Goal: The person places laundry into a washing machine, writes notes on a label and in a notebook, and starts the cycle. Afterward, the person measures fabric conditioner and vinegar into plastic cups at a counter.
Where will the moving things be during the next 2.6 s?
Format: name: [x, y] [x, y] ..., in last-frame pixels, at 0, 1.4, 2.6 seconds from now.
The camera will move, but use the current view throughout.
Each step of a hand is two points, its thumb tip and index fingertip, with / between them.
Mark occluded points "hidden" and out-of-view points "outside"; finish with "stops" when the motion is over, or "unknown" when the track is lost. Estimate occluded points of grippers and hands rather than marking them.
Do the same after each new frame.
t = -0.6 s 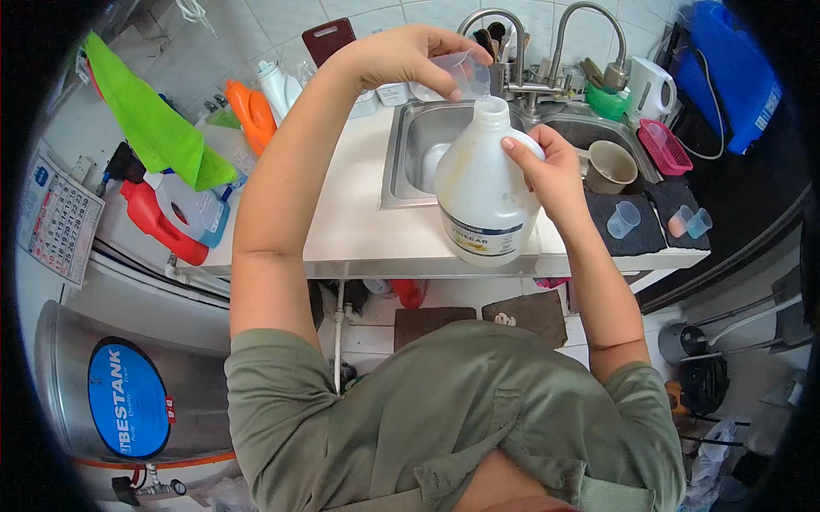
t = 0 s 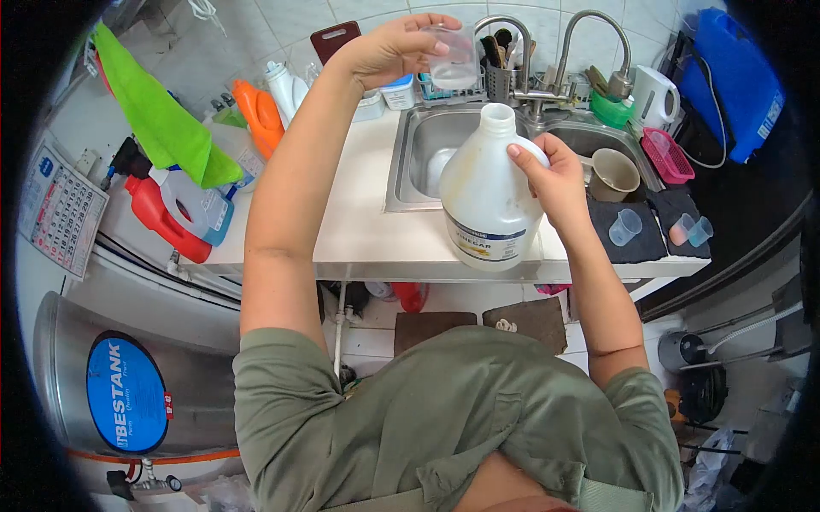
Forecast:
white vinegar jug: [492, 195] [649, 328] [521, 350]
clear plastic cup: [452, 59] [669, 230] [647, 239]
left hand: [449, 52]/[463, 32] [655, 233]/[661, 214] [505, 333]/[491, 317]
right hand: [510, 149]/[528, 165] [645, 328]/[653, 338] [512, 342]/[524, 338]

